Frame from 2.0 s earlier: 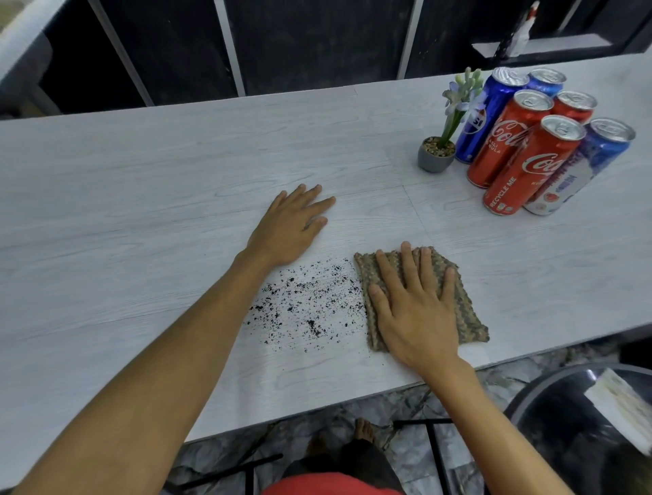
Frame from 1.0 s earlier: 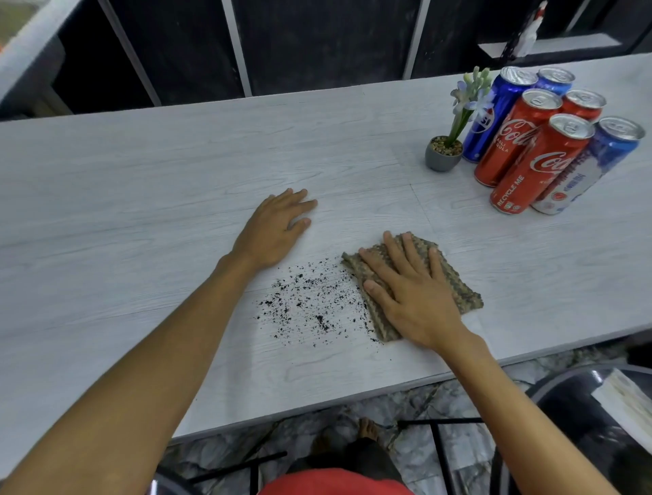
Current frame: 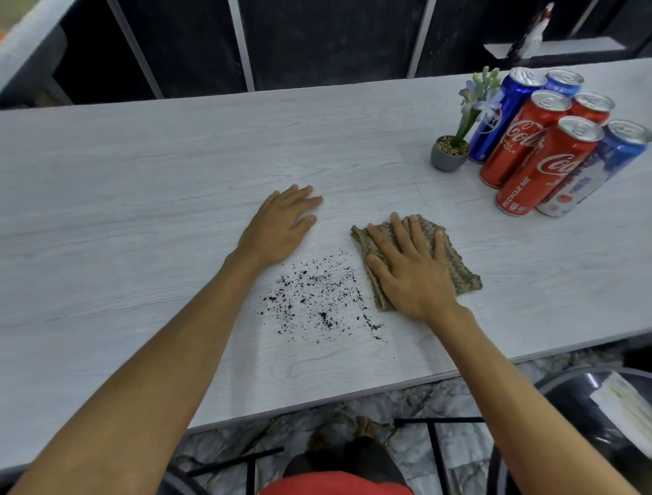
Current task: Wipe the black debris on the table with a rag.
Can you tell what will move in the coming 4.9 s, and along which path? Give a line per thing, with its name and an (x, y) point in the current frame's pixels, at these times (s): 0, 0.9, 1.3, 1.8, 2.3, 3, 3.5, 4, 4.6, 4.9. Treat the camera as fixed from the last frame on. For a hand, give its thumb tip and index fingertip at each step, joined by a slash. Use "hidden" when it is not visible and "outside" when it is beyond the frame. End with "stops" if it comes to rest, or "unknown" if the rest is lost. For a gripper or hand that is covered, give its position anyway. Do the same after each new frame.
brown woven rag: (415, 262) (410, 259) (407, 272) (397, 238) (384, 236) (397, 233) (361, 220) (390, 231) (419, 298) (417, 302)
left hand: (312, 214)/(319, 194) (296, 223)/(302, 202) (262, 237)/(266, 215) (262, 236)/(266, 213) (262, 235)/(265, 213) (262, 236)/(266, 212) (262, 236)/(265, 212) (260, 235)/(264, 213) (243, 248)/(249, 223) (241, 263)/(246, 237)
right hand: (372, 253)/(372, 219) (367, 255)/(366, 221) (362, 268)/(359, 232) (368, 216)/(359, 196) (342, 233)/(337, 202) (362, 225)/(350, 203) (325, 224)/(314, 197) (352, 230)/(343, 201) (377, 296)/(367, 256) (375, 295)/(372, 257)

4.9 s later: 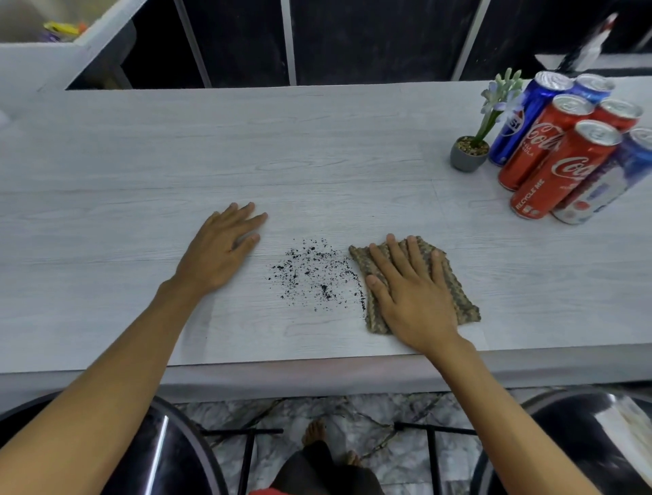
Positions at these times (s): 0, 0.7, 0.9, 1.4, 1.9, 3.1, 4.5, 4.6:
brown woven rag: (413, 286) (413, 277) (398, 288) (410, 280) (374, 279) (367, 289) (372, 258) (369, 251)
right hand: (373, 274)/(376, 241) (374, 258)/(389, 228) (359, 275)/(369, 241) (368, 267)/(377, 234) (330, 268)/(340, 235) (324, 282)/(332, 247) (332, 253)/(332, 221) (328, 243)/(333, 211)

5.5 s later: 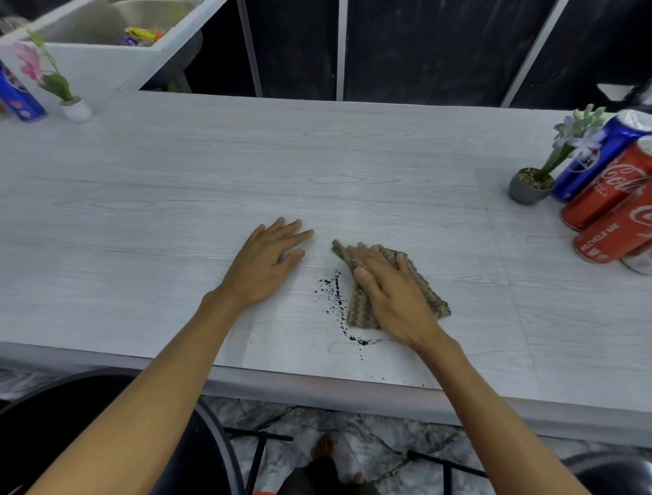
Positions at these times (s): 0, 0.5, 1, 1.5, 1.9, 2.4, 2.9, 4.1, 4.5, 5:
brown woven rag: (390, 287) (375, 286) (374, 302) (376, 292) (372, 290) (354, 290) (340, 314) (341, 249) (350, 255) (326, 286)
left hand: (301, 249)/(309, 227) (298, 256)/(305, 233) (296, 257)/(306, 234) (289, 254)/(296, 231) (274, 264)/(282, 239) (275, 263)/(283, 239) (273, 265)/(281, 240) (261, 259)/(264, 233) (258, 262)/(260, 234) (256, 270)/(261, 243)
right hand: (357, 265)/(349, 241) (334, 278)/(337, 245) (335, 296)/(333, 260) (341, 275)/(337, 248) (332, 282)/(335, 249) (311, 284)/(315, 249) (295, 311)/(297, 273) (307, 236)/(309, 213) (313, 248)/(318, 219) (281, 284)/(287, 249)

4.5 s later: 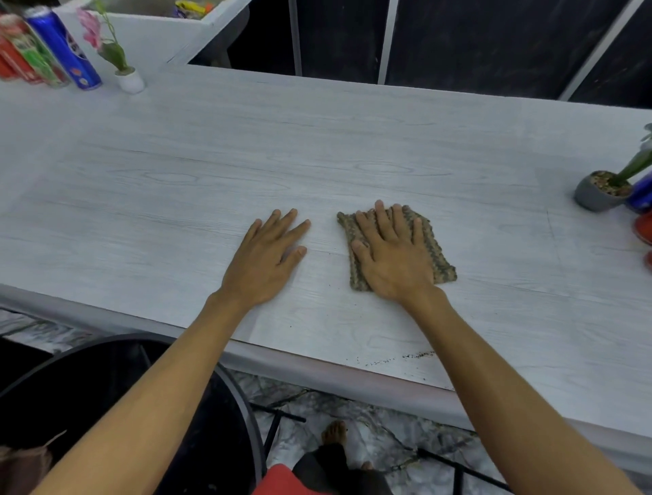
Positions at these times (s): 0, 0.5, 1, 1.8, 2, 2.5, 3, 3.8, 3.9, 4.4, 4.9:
brown woven rag: (396, 249) (370, 279) (355, 310) (329, 295) (351, 287) (326, 294) (333, 295) (382, 314) (406, 321) (422, 317) (429, 314)
left hand: (302, 246)/(305, 218) (300, 254)/(306, 228) (288, 272)/(297, 243) (261, 270)/(270, 242) (262, 271)/(271, 242) (262, 271)/(270, 243) (261, 271)/(270, 242) (302, 267)/(306, 233) (316, 268)/(320, 234) (327, 274)/(331, 241) (326, 274)/(330, 241)
right hand: (359, 237)/(365, 208) (325, 272)/(332, 236) (308, 304)/(315, 266) (285, 288)/(300, 250) (311, 277)/(327, 241) (286, 282)/(309, 246) (285, 290)/(300, 249) (337, 310)/(346, 267) (362, 313)/(368, 269) (378, 306)/(388, 265) (385, 302)/(393, 264)

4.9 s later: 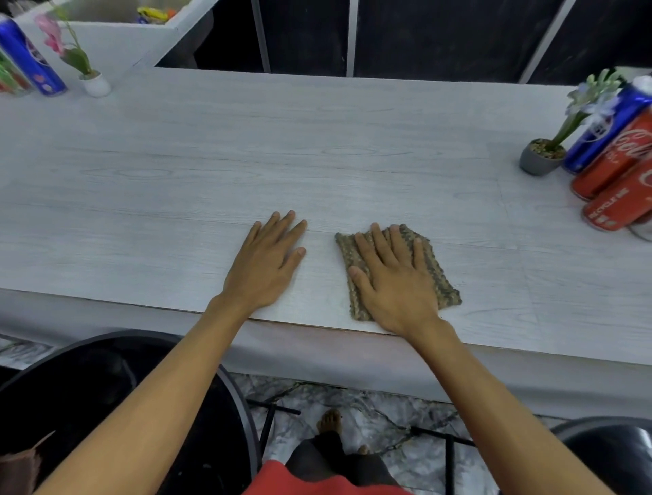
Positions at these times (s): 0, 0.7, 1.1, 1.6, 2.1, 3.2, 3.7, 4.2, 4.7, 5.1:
brown woven rag: (395, 272) (401, 270) (396, 281) (447, 285) (436, 296) (498, 294) (497, 285) (499, 286) (505, 280) (570, 300)
left hand: (299, 246)/(301, 217) (302, 247)/(303, 218) (304, 246)/(306, 217) (359, 252)/(361, 221) (363, 255)/(364, 224) (363, 255)/(365, 223) (396, 268)/(395, 234) (398, 271)/(394, 236) (487, 299)/(477, 245) (528, 318)/(540, 264)
right hand: (354, 264)/(360, 232) (361, 259)/(372, 226) (354, 271)/(362, 236) (401, 270)/(411, 237) (390, 286)/(397, 248) (448, 278)/(462, 244) (444, 270)/(455, 236) (441, 272)/(455, 235) (498, 288)/(503, 248) (561, 322)/(566, 287)

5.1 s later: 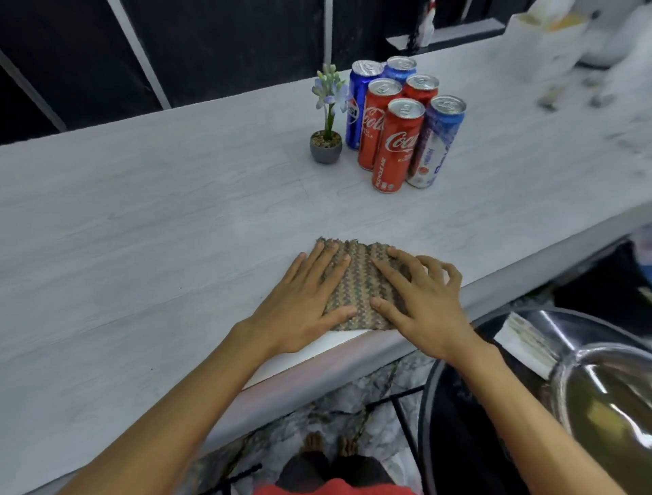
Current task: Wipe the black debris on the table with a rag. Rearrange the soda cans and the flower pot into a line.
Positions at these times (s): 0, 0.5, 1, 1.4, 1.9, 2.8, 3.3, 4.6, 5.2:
brown woven rag: (361, 285) (417, 298) (529, 379) (517, 448) (504, 445) (526, 467) (526, 467) hidden hidden
red Coca-Cola can: (397, 146) (397, 146) (397, 146) (397, 146) (397, 146) (397, 146) (397, 146) (406, 138) (336, 154)
blue and white Revive can: (436, 142) (436, 142) (436, 142) (436, 142) (436, 142) (436, 142) (436, 142) (443, 136) (395, 141)
left hand: (353, 305)/(346, 251) (396, 292)/(402, 282) (492, 354)/(506, 346) (495, 422)/(508, 420) (476, 426)/(505, 425) (523, 414)/(550, 389) (484, 298)/(499, 255) (430, 139)/(387, 110) (358, 152)/(314, 122)
right hand: (376, 296)/(376, 259) (427, 306)/(427, 289) (523, 393)/(536, 377) (514, 465)/(527, 451) (487, 473)/(512, 460) (531, 432)/(558, 412) (505, 312)/(533, 284) (429, 141)/(462, 106) (379, 152)/(413, 109)

